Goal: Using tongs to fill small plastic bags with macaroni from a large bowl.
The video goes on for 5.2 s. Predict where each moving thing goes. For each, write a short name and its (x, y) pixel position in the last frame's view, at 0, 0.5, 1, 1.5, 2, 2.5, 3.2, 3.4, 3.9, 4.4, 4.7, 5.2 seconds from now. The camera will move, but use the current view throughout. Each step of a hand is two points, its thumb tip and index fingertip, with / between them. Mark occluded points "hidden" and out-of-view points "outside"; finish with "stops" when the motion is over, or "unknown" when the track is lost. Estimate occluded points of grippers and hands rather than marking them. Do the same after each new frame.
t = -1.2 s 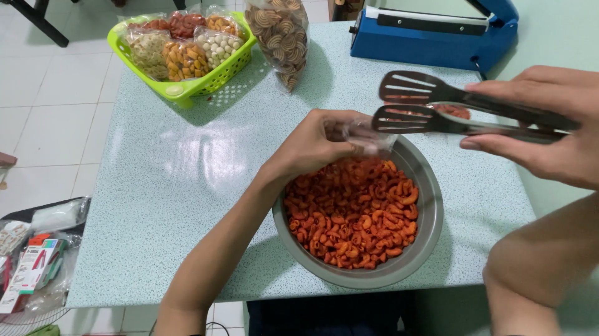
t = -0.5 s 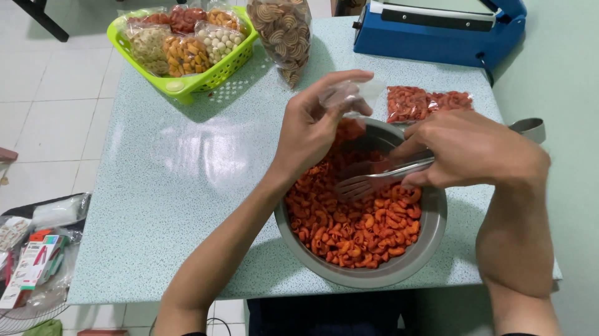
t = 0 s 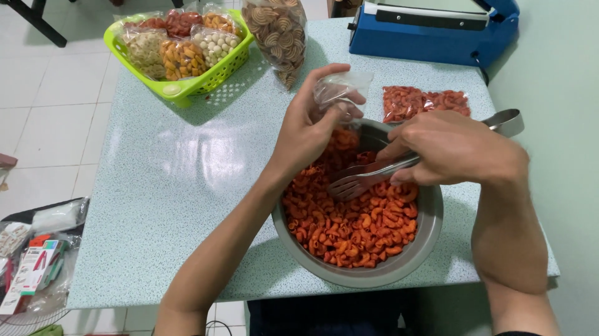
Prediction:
metal tongs: (423, 157) (469, 144) (464, 110) (460, 115) (456, 116) (485, 165) (423, 174) stops
small clear open bag of macaroni: (342, 112) (348, 120) (363, 141) (364, 149) (361, 147) (336, 118) (354, 131) (370, 134) (357, 106) (364, 128) (354, 131) (362, 149)
left hand: (348, 104)/(349, 69) (363, 116)/(364, 113) (380, 145)/(385, 128) (380, 154)/(383, 143) (376, 156)/(390, 121) (346, 102)/(358, 78) (363, 115)/(371, 89) (369, 175)/(370, 62) (359, 160)/(357, 121) (348, 176)/(347, 141) (346, 180)/(344, 147) (346, 181)/(347, 151)
right hand: (395, 182)/(379, 166) (464, 171)/(441, 128) (452, 140)/(438, 91) (453, 145)/(438, 100) (449, 144)/(440, 94) (478, 193)/(464, 143) (361, 160)/(353, 138) (397, 128)/(379, 112) (364, 159)/(352, 124) (363, 162)/(370, 125) (358, 173)/(364, 124) (364, 168)/(363, 149)

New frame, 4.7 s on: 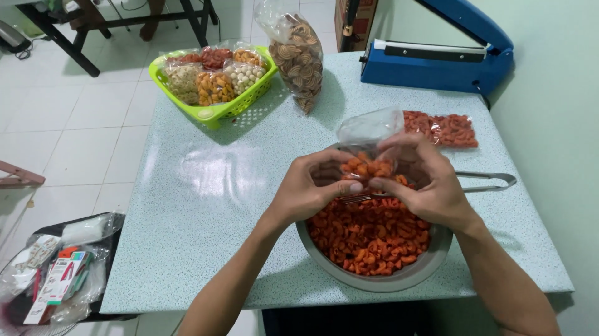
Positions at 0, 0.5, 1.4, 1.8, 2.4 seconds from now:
small clear open bag of macaroni: (371, 147) (378, 162) (368, 163) (345, 155) (361, 176)
left hand: (365, 189)/(361, 161) (365, 189)/(365, 164) (368, 182)/(370, 159) (350, 162)/(351, 152) (360, 179)/(369, 175)
right hand: (374, 183)/(380, 140) (379, 179)/(379, 162) (372, 193)/(368, 171) (371, 196)/(384, 138) (382, 174)/(368, 169)

